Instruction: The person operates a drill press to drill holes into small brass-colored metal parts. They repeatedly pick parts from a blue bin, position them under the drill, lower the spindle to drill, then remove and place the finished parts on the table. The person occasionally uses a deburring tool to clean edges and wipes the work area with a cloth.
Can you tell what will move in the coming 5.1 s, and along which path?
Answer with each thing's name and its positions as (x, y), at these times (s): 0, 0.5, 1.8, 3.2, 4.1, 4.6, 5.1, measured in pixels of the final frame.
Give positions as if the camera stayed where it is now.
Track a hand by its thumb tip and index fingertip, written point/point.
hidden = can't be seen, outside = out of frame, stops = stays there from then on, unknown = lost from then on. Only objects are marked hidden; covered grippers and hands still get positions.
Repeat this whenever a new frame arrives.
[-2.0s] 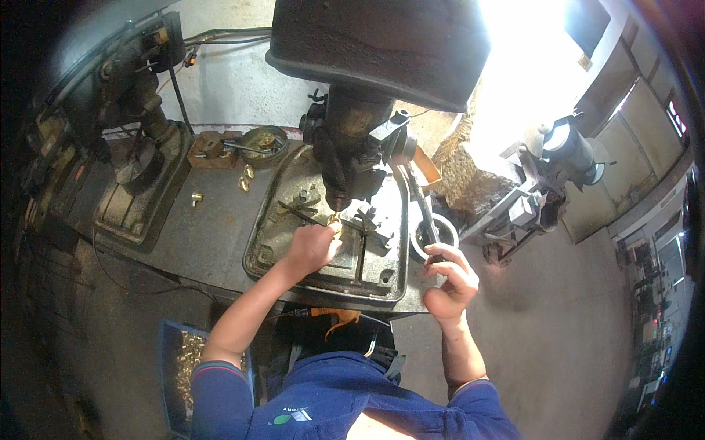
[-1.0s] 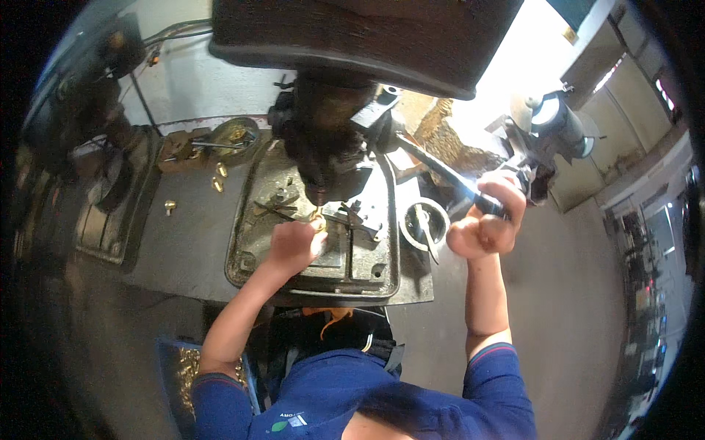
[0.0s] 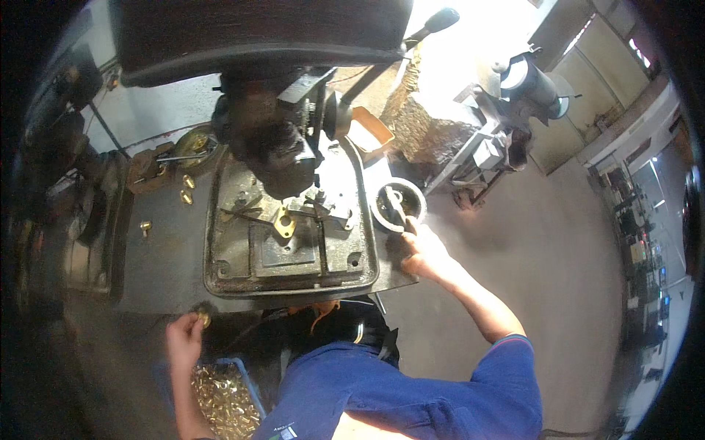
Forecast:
drill press feed lever: (392, 60) (392, 60) (392, 60) (392, 60) (392, 60) (409, 117) (390, 170)
small brass fitting: (186, 197) (186, 197) (188, 196) (283, 220) (288, 212) (285, 219) (283, 218)
small oil brush: (400, 211) (410, 185) (412, 207) (406, 215) stops
left hand: (199, 322)/(199, 321) (200, 391)/(196, 392) (190, 199)/(190, 184) (291, 229)/(284, 223) (301, 216)/(288, 216) (302, 234)/(294, 226) (300, 235)/(294, 224)
right hand: (408, 262)/(407, 241) (432, 228)/(419, 211) (418, 247)/(418, 229) (348, 299)/(332, 281) (439, 120)/(427, 85) (485, 161)/(477, 108) (451, 256)/(441, 228)

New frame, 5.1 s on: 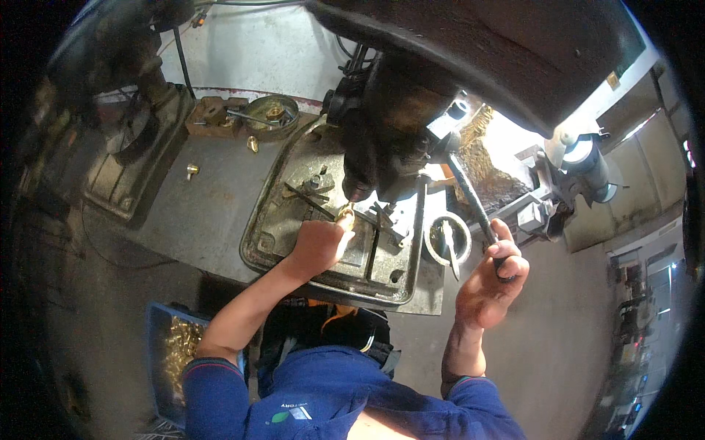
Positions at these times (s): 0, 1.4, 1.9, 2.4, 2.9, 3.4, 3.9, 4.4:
drill press feed lever: (476, 209) (437, 216) (443, 217) (457, 221) (477, 217) (506, 197) (507, 113) (499, 104)
left hand: (351, 236)/(348, 224) (351, 240)/(348, 223) (350, 240)/(343, 226) (351, 240)/(342, 229) (349, 238)/(343, 226) (351, 237)/(347, 226) (335, 234)/(332, 232) (178, 338)/(176, 334)
right hand: (506, 300)/(500, 273) (430, 265)/(432, 274) (439, 280)/(440, 279) (455, 288)/(454, 285) (462, 300)/(479, 272) (500, 235)/(527, 239) (546, 101)/(557, 91) (538, 86)/(546, 75)

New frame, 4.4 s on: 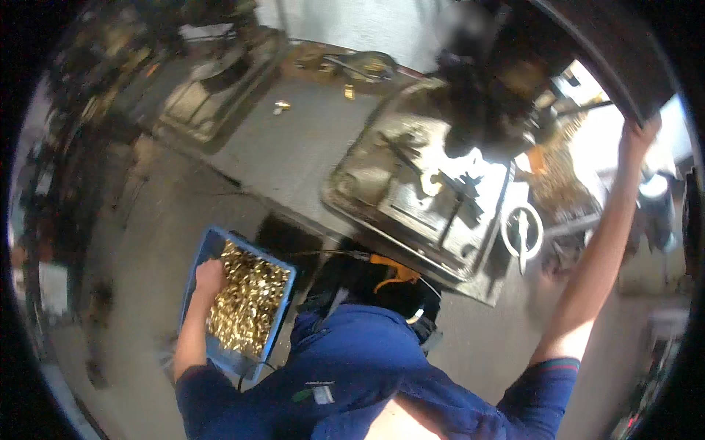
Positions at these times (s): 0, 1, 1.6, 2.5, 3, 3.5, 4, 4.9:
drill press feed lever: (595, 106) (570, 94) (580, 98) (579, 103) (578, 115) hidden hidden (582, 109)
small brass fitting: (281, 107) (281, 107) (281, 107) (281, 107) (281, 107) (295, 125) (313, 149) (427, 183)
orange air blow gun: (397, 271) (359, 298) (380, 217) (390, 290) (398, 277) stops
left hand: (226, 265)/(225, 260) (344, 301)/(363, 287) (368, 231)/(362, 215) (385, 307)/(388, 292) (325, 220)/(330, 209) (277, 117)/(281, 113) (317, 140)/(313, 145) (431, 183)/(423, 182)
right hand: (630, 99)/(637, 90) (591, 73)/(591, 71) (608, 79)/(610, 69) (612, 88)/(611, 78) (627, 97)/(634, 82) (624, 99)/(633, 85) (630, 114)/(643, 102) (449, 277)/(460, 241)

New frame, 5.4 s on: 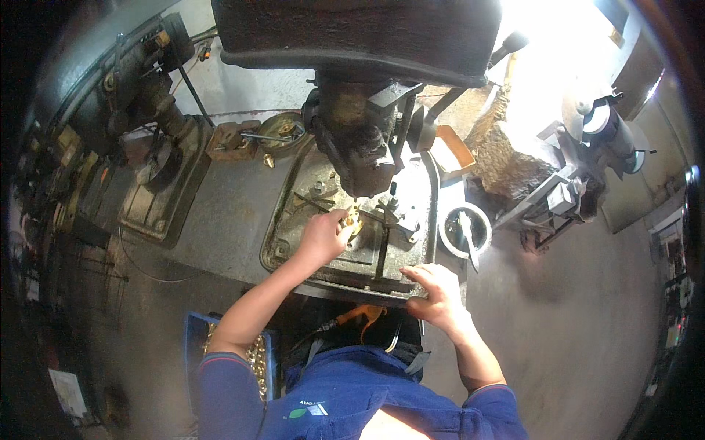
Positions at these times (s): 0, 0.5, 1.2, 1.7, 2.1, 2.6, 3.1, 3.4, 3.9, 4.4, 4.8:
drill press feed lever: (458, 92) (458, 92) (458, 92) (480, 92) (445, 181) (449, 198) (446, 208) (442, 206) (439, 203) (439, 206) (446, 206)
left hand: (350, 227)/(345, 216) (357, 217)/(349, 218) (357, 220)/(351, 220) (361, 233)/(358, 223) (358, 235)/(358, 222) stops
right hand: (411, 299)/(404, 271) (442, 277)/(433, 249) (504, 197)/(489, 162) (541, 79)/(541, 50) (509, 254)/(509, 250) (477, 257)/(480, 272) (455, 261)/(460, 275) (446, 261)/(450, 277) (436, 270)/(438, 266) (453, 280)/(450, 272) (464, 277)/(460, 274)

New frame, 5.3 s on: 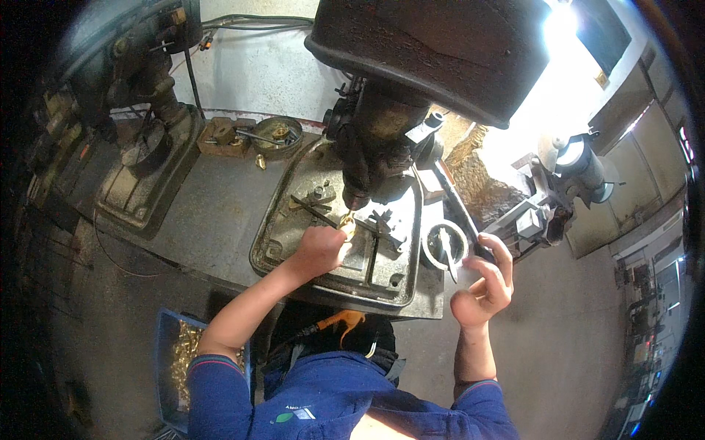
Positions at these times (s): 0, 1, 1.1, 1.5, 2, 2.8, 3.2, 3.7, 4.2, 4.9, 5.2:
drill press feed lever: (462, 211) (465, 129) (461, 127) (459, 128) (462, 131) hidden hidden hidden (469, 124) stops
small brass fitting: (260, 162) (260, 162) (260, 162) (260, 162) (260, 162) (263, 165) (259, 171) (261, 192) (333, 260) (349, 222) (347, 222)
left hand: (349, 248)/(346, 235) (347, 237)/(346, 232) (342, 241)/(339, 238) (202, 355)/(194, 354) (235, 207)/(237, 200) (261, 169)/(261, 165) (255, 177)/(255, 165) (250, 196)/(255, 193) (309, 255)/(329, 251) (349, 227)/(342, 221) (349, 229)/(339, 226)
right hand: (462, 274)/(468, 263) (503, 86)/(512, 77) (511, 84)/(511, 71) (507, 83)/(505, 79) (519, 89)/(515, 79) (528, 116)/(525, 105) (525, 116)/(523, 104) (497, 133)/(508, 113) (349, 304)/(343, 250) (403, 288)/(404, 260) (459, 226)/(461, 194)

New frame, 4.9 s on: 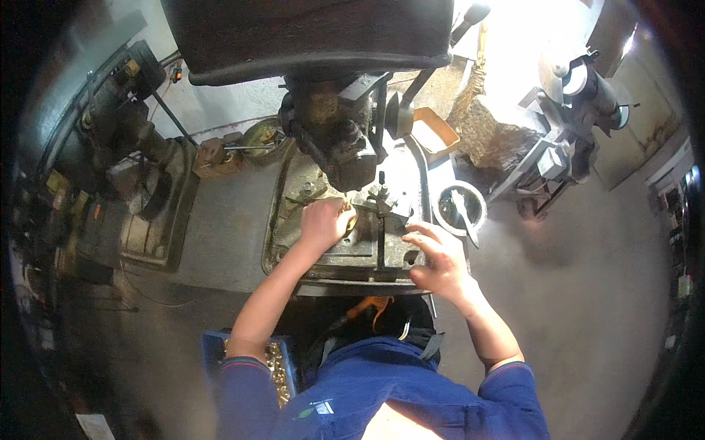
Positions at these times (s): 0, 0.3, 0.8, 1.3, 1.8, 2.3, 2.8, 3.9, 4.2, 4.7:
drill press feed lever: (433, 67) (433, 67) (417, 76) (415, 164) (434, 181) (434, 190) (424, 187) (435, 190) (443, 190) (455, 167)
left hand: (352, 213)/(344, 209) (353, 215)/(342, 214) (355, 226)/(351, 216) (354, 229)/(351, 217) (427, 358)/(425, 334) (347, 282)/(348, 257) (341, 238)/(333, 227) (350, 218)/(348, 212) stops
right hand: (416, 268)/(409, 238) (457, 191)/(450, 155) (486, 20)/(476, 6) (499, 245)/(503, 231) (445, 248)/(467, 255) (439, 256)/(452, 260) (435, 245)/(442, 253) (445, 270)/(445, 261) (449, 270)/(452, 255) (450, 219)/(478, 221)

